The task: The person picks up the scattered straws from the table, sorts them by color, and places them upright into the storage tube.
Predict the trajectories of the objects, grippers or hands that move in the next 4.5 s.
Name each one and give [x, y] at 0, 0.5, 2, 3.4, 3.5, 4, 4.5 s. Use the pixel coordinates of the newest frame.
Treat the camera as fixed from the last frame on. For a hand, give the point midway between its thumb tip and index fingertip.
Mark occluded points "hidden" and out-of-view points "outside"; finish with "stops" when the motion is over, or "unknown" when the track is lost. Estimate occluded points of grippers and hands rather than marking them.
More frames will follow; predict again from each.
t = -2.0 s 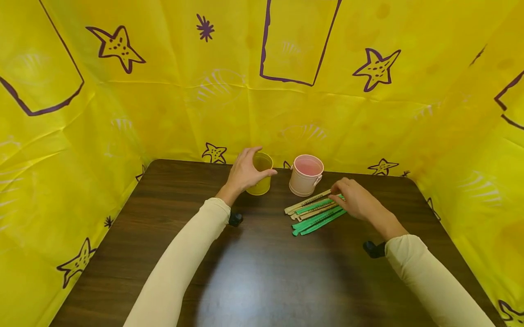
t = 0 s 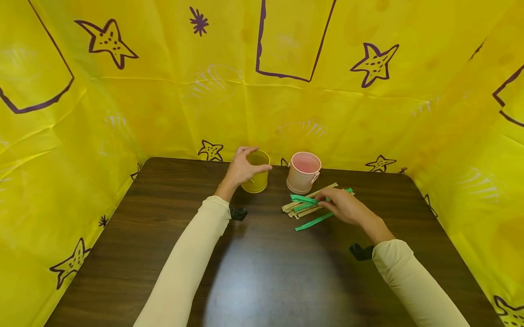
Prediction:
green wrapped straw: [314, 202] [315, 189] [277, 144] [272, 158] stops
green wrapped straw: [313, 203] [303, 211] [303, 211] [303, 211] [303, 211] [310, 212] [309, 206]
right hand: [317, 205] [315, 193] [275, 139] [312, 205] [312, 208] [309, 217] [308, 209]

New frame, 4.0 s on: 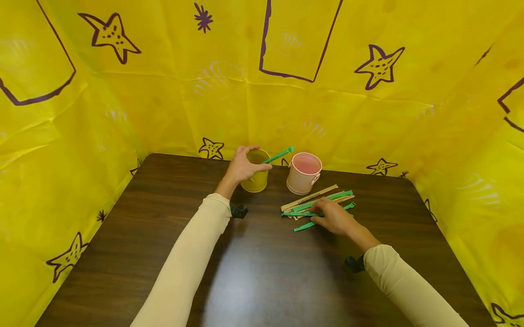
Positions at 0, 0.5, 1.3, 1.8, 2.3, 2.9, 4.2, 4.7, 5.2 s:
green wrapped straw: [311, 214] [311, 208] [315, 133] [287, 138] [282, 143] [272, 156] stops
green wrapped straw: [313, 224] [313, 224] [313, 224] [313, 224] [313, 224] [313, 224] [325, 220] [327, 223] [318, 199]
right hand: [309, 218] [308, 210] [312, 131] [284, 137] [277, 144] [299, 144] [310, 228] [310, 228] [304, 193]

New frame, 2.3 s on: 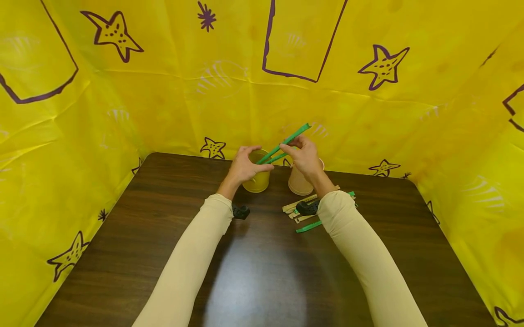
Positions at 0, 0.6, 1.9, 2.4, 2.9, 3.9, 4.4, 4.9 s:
green wrapped straw: [284, 144] [275, 156] stops
green wrapped straw: [317, 224] [317, 224] [327, 221] [329, 224] [321, 199] [292, 140] [280, 146] [276, 157]
right hand: [280, 144] [302, 144] [312, 229] [312, 229] [307, 194] [301, 131] [284, 142] [288, 140]

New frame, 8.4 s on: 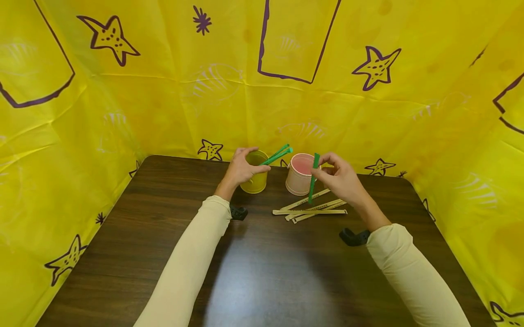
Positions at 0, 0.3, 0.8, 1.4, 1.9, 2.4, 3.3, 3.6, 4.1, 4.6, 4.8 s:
green wrapped straw: [314, 176] [319, 149] [296, 130] [271, 147] [271, 158] stops
left hand: [261, 158] [261, 157] [260, 157] [260, 157] [261, 158] [263, 158] [318, 177] [313, 162] stops
right hand: [312, 170] [324, 138] [304, 118] [272, 140] [277, 136] [311, 159] [309, 215] [303, 217] [303, 220] [312, 221] [314, 221]

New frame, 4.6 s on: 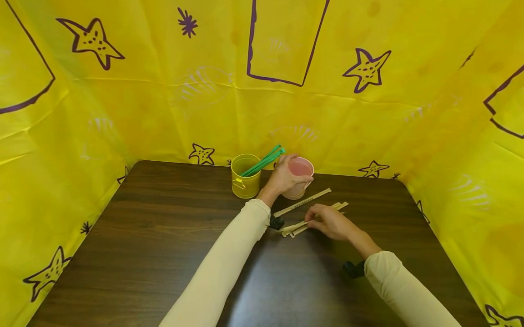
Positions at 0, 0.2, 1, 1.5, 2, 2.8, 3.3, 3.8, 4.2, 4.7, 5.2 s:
tan paper-wrapped straw: [309, 221] [310, 222] [347, 172] [359, 147] [322, 157] [318, 172] stops
tan paper-wrapped straw: [298, 227] [298, 227] [298, 227] [298, 227] [298, 227] [298, 227] [298, 227] [305, 222] [305, 224] [310, 220] [336, 188]
right hand: [305, 225] [307, 225] [342, 172] [352, 144] [317, 155] [333, 157] [315, 206] [303, 224] [302, 227] [307, 222] [333, 185]

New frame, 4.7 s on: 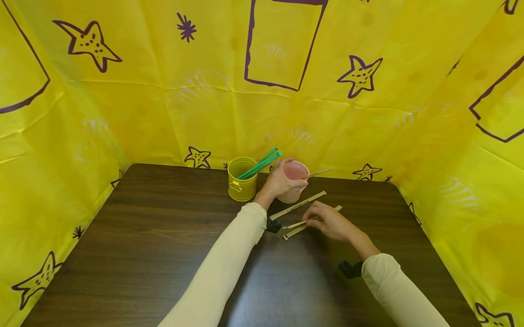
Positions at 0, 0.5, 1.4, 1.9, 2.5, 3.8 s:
tan paper-wrapped straw: [307, 221] [333, 189] [336, 147] [315, 172] stops
tan paper-wrapped straw: [305, 226] [305, 226] [305, 226] [305, 226] [305, 226] [323, 226]
right hand: [304, 224] [329, 186] [330, 146] [328, 148] [327, 185] [303, 230]

